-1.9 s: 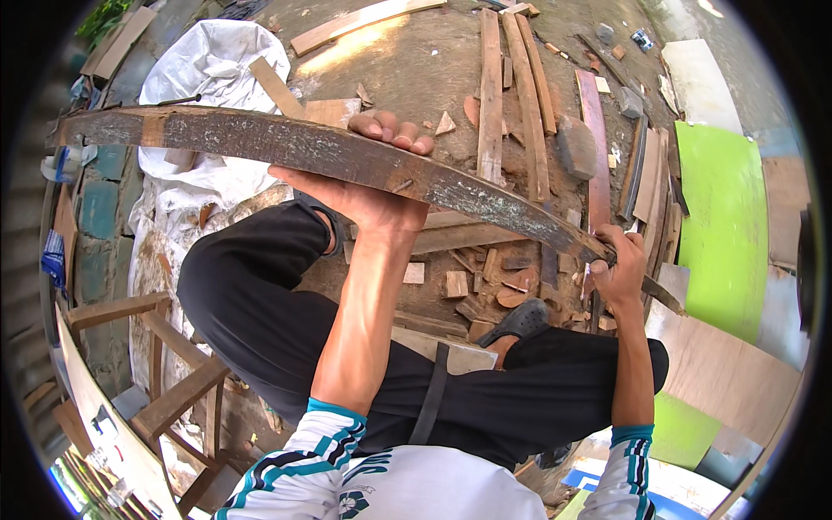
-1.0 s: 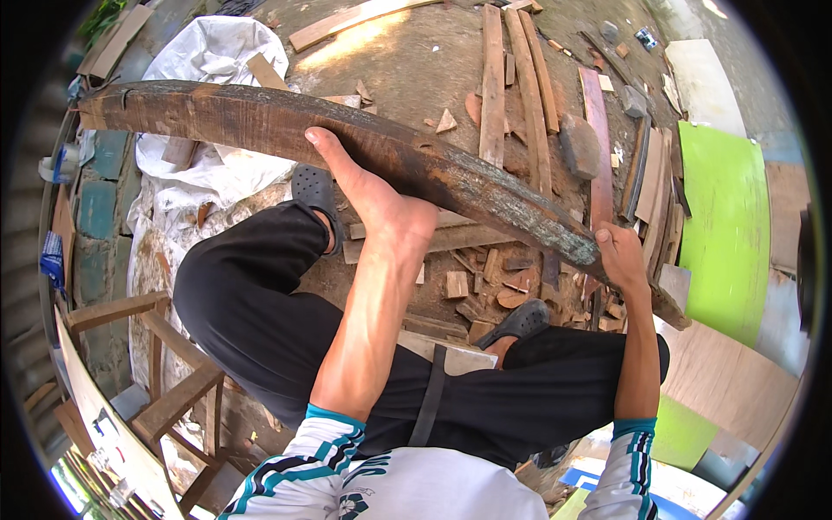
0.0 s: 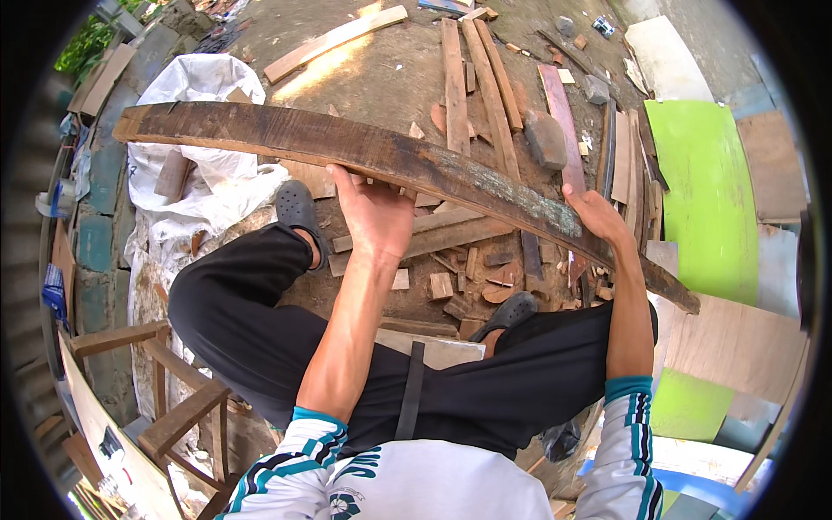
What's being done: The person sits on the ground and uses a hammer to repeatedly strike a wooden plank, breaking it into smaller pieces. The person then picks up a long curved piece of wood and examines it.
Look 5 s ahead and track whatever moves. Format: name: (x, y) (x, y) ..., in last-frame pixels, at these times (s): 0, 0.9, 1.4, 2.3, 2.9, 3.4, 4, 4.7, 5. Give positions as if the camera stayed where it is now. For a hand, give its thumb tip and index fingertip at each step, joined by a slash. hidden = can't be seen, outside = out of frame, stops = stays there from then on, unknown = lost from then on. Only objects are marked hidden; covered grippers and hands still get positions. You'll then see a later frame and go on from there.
long dark weathered wooden plank: (410, 161) (398, 169) (391, 155) (390, 150) (394, 149) (397, 149) (402, 164) (408, 151) (405, 145)
left hand: (327, 164)/(371, 144) (347, 136)/(365, 157) (309, 150)/(362, 150) (301, 147)/(362, 152) (426, 163)/(371, 140) (388, 140)/(360, 136) (270, 173)/(338, 121) (289, 126)/(334, 114) (303, 121)/(331, 122)
right hand: (563, 186)/(591, 217) (551, 210)/(573, 238) (564, 191)/(570, 212) (560, 185)/(580, 209) (571, 186)/(587, 195) (571, 187)/(588, 201) (562, 182)/(578, 220) (537, 197)/(561, 216) (540, 185)/(568, 208)

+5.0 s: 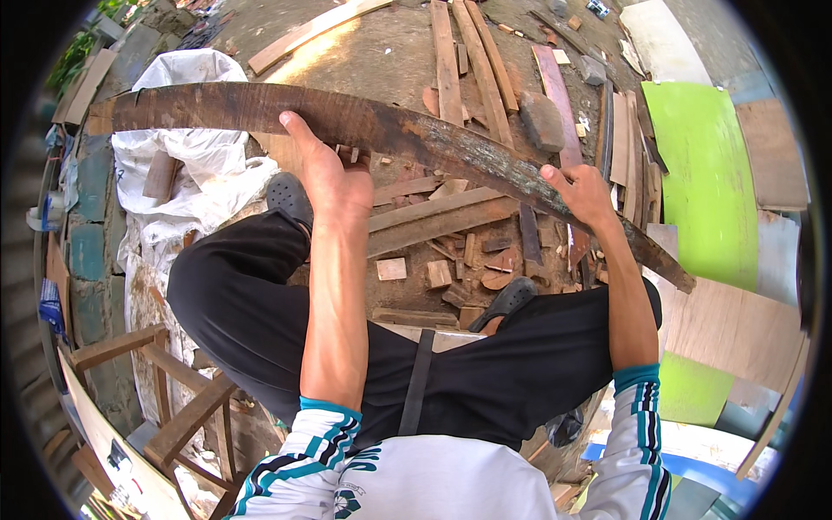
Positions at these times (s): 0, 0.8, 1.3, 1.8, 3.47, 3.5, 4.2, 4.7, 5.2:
long dark weathered wooden plank: (397, 133) (404, 127) (439, 162) (447, 168) (387, 178) (390, 172) (400, 175) stops
claw hammer with wooden handle: hidden hidden hidden hidden (519, 199) (515, 200) (487, 166) (524, 192) (434, 194)
left hand: (286, 113)/(318, 112) (288, 117)/(307, 112) (259, 150)/(294, 121) (277, 153)/(305, 124) (290, 158)/(322, 169) (291, 156)/(322, 166) (284, 160)/(314, 168) (286, 156)/(314, 166) (289, 154)/(319, 166)
right hand: (540, 171)/(569, 194) (554, 176)/(584, 182) (523, 175)/(552, 164) (578, 225)/(581, 229) (456, 203)/(459, 226) (457, 208)/(460, 230) (439, 185)/(443, 205) (454, 187)/(457, 209) (415, 211)/(421, 228)

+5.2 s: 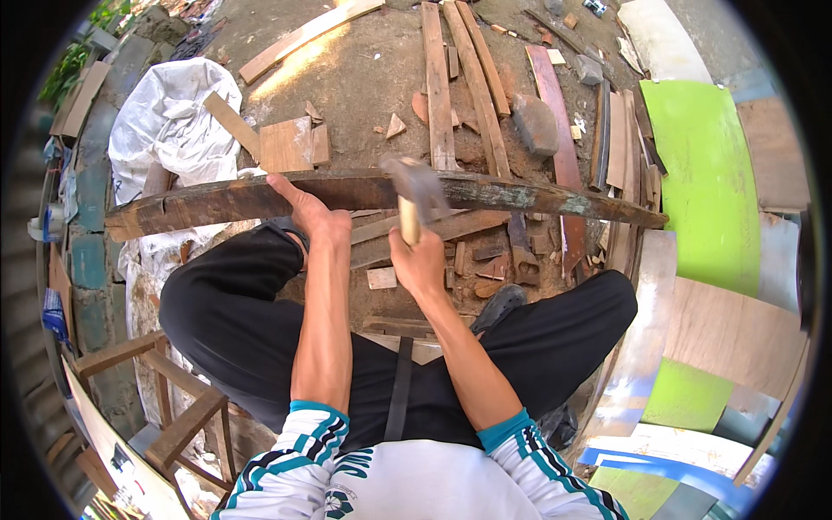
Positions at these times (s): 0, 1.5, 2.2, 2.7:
long dark weathered wooden plank: (380, 190) (337, 190) (341, 192) (400, 189)
claw hammer with wooden handle: (412, 208) (502, 167) (468, 195) (517, 246)
left hand: (267, 174)/(302, 180) (219, 212)/(254, 157) (176, 194)/(219, 149) (337, 136)/(365, 153)
right hand: (394, 226)/(400, 243) (475, 193)/(500, 171) (464, 223)/(495, 205) (502, 278)/(517, 269)

